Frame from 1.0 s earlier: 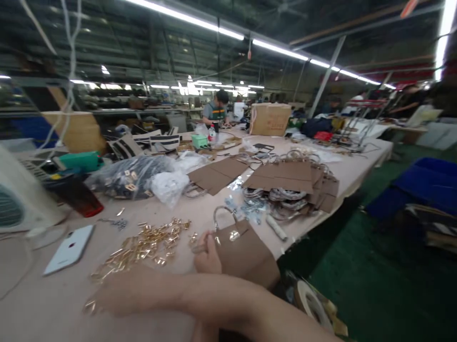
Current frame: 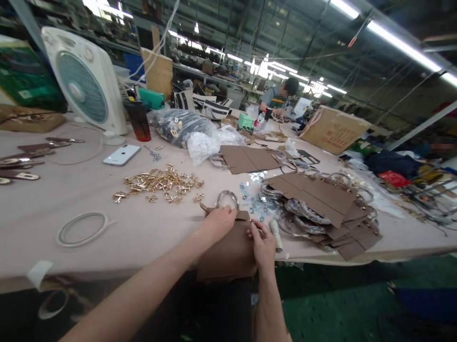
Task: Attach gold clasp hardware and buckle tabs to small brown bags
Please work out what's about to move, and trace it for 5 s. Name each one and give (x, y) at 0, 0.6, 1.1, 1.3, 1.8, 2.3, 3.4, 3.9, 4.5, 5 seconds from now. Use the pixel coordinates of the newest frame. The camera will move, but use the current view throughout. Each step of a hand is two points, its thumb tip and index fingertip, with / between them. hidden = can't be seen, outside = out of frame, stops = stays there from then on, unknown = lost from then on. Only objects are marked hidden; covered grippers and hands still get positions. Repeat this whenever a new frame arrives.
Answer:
small brown bag panel with handle and pale lining: (227, 247) (229, 247) (228, 249) (228, 248) (227, 248) (226, 248) (241, 251) (241, 248) (221, 257) (212, 242)
gold clasp fitting: (251, 221) (249, 213) (247, 216) (246, 216) (245, 217) (243, 216) (263, 227) hidden hidden hidden
left hand: (232, 218)/(233, 216) (246, 208)/(245, 199) (245, 231)/(236, 211) (245, 230)/(236, 211) (245, 229)/(236, 211) (242, 228)/(235, 212) (251, 264)/(242, 218) (221, 232)/(229, 233) (199, 220)/(198, 239) (192, 221)/(192, 209)
right hand: (253, 224)/(252, 221) (249, 215)/(248, 213) (248, 217)/(247, 215) (248, 218)/(247, 215) (246, 218)/(245, 217) (244, 219)/(242, 215) (261, 236)/(288, 222) (230, 293)/(249, 254) (264, 235)/(256, 224) (235, 223)/(242, 217)

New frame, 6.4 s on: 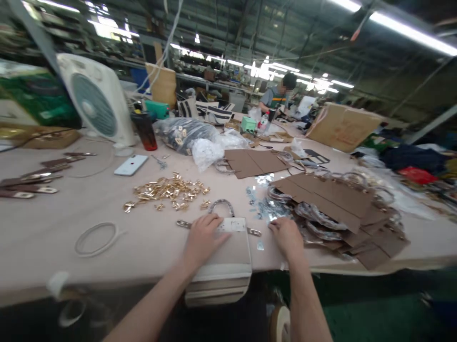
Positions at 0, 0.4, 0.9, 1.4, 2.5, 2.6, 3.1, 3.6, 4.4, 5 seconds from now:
small brown bag panel with handle and pale lining: (223, 254) (221, 258) (216, 258) (216, 260) (214, 261) (215, 260) (213, 261) (217, 255) (224, 254) (222, 258)
small silver backing plate: (271, 225) (269, 227) (224, 223) (223, 225) (217, 230) (217, 230) (216, 230) (217, 229) hidden hidden
left hand: (227, 234)/(223, 221) (226, 237)/(222, 222) (224, 235)/(222, 221) (217, 226)/(222, 222) (226, 239)/(221, 221) (226, 240)/(221, 220) (224, 238)/(220, 220) (224, 239)/(222, 219) (242, 233)/(241, 227) (243, 231)/(239, 231)
right hand: (272, 227)/(271, 228) (269, 228)/(271, 227) (225, 221)/(226, 220) (226, 220)/(227, 219) (220, 227)/(221, 228) (219, 227)/(220, 228) (220, 227)/(220, 227) (237, 222)/(238, 222) (283, 244)/(282, 242) (270, 224)/(269, 226)

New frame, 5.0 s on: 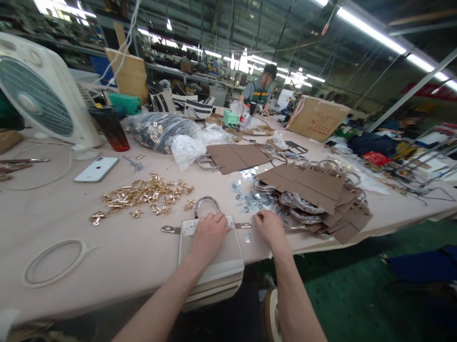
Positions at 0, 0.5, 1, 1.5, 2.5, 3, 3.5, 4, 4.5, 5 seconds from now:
small silver backing plate: hidden (252, 216) (229, 222) (225, 224) (226, 224) (225, 223) (225, 224) (227, 225) (226, 226) hidden
small silver backing plate: hidden hidden hidden hidden hidden hidden hidden (239, 205) (239, 201) (206, 226)
left hand: (230, 226)/(227, 227) (232, 236)/(226, 222) (233, 231)/(225, 221) (232, 231)/(224, 221) (229, 229)/(225, 221) (230, 229)/(226, 221) (231, 232)/(226, 222) (231, 237)/(226, 221) (199, 236)/(198, 223) (193, 242)/(191, 233)
right hand: (257, 216)/(256, 218) (255, 217)/(254, 218) (231, 222)/(233, 220) (227, 224)/(227, 223) (227, 224)/(227, 221) (227, 224)/(228, 219) (244, 202)/(240, 200) (241, 205)/(239, 206) (243, 204)/(240, 202) (208, 218)/(211, 215)

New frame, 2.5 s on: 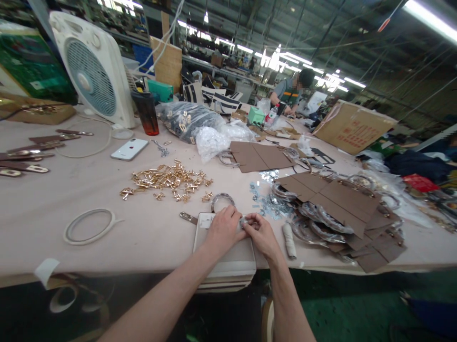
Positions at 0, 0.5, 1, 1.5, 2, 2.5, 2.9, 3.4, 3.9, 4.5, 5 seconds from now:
small brown bag panel with handle and pale lining: (226, 252) (225, 250) (224, 250) (226, 252) (225, 251) (220, 255) (217, 254) stops
small silver backing plate: hidden hidden hidden (256, 207) (257, 203) (225, 222) (210, 223) (209, 222) (201, 227) stops
left hand: (245, 230)/(242, 220) (246, 229)/(243, 221) (247, 232)/(243, 222) (246, 238)/(244, 220) (216, 230)/(217, 217) (209, 235)/(209, 226) (208, 229)/(207, 227) (208, 229)/(208, 228) (212, 237)/(208, 223) (209, 236)/(205, 225) (206, 236)/(205, 224)
right hand: (244, 224)/(244, 220) (244, 224)/(245, 219) (263, 205)/(259, 202) (258, 207)/(256, 208) (261, 207)/(258, 204) (230, 215)/(231, 212) (211, 219)/(214, 218) (211, 220)/(214, 218) (207, 225)/(206, 228) (206, 224)/(205, 224) (206, 224)/(204, 223)

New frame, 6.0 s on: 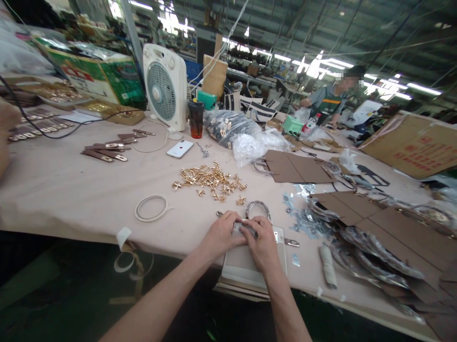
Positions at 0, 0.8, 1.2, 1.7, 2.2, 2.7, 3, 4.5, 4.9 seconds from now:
small brown bag panel with handle and pale lining: (251, 259) (251, 258) (252, 256) (254, 256) (257, 255) (256, 254) (255, 255) (261, 259) (258, 259)
cloth-wrapped pressing tool: (328, 266) (328, 266) (328, 266) (328, 266) (328, 266) (328, 266) (328, 266) (322, 248) (296, 247)
left hand: (248, 240)/(244, 225) (248, 238)/(243, 224) (246, 238)/(245, 227) (247, 238)/(242, 230) (246, 238)/(243, 224) (246, 238)/(245, 221) (244, 240)/(245, 222) (281, 251)/(281, 243) (279, 250)/(280, 243)
right hand: (244, 227)/(242, 223) (244, 227)/(243, 224) (245, 227)/(245, 225) (245, 229)/(245, 226) (244, 227)/(244, 224) (244, 227)/(246, 218) (293, 244)/(294, 239) (353, 238)/(334, 229) (322, 240)/(309, 247)

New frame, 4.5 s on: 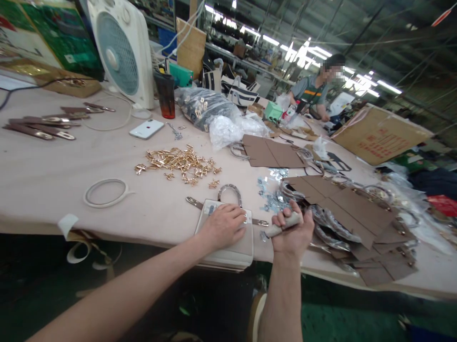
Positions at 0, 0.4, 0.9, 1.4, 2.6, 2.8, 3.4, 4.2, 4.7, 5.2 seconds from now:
small brown bag panel with handle and pale lining: (226, 237) (223, 238) (223, 235) (221, 234) (225, 234) (224, 235) (225, 237) (226, 236) (225, 239) (216, 237)
cloth-wrapped pressing tool: (283, 224) (259, 224) (255, 217) (255, 212) (251, 203) (249, 204) (261, 212) (261, 212) (277, 218) (245, 219)
left hand: (245, 229)/(247, 222) (244, 228)/(245, 222) (243, 230)/(246, 218) (242, 234)/(242, 232) (243, 229)/(244, 219) (244, 229)/(244, 216) (250, 233)/(248, 213) (250, 232)/(247, 213) (236, 226)/(240, 204) (227, 221)/(231, 215)
right hand: (306, 212)/(292, 206) (281, 216)/(268, 223) (268, 205)/(257, 214) (265, 197)/(254, 206) (252, 184)/(247, 197) (250, 186)/(244, 200) (274, 195)/(264, 207) (270, 195)/(262, 209) (301, 204)/(289, 214) (265, 209)/(254, 221)

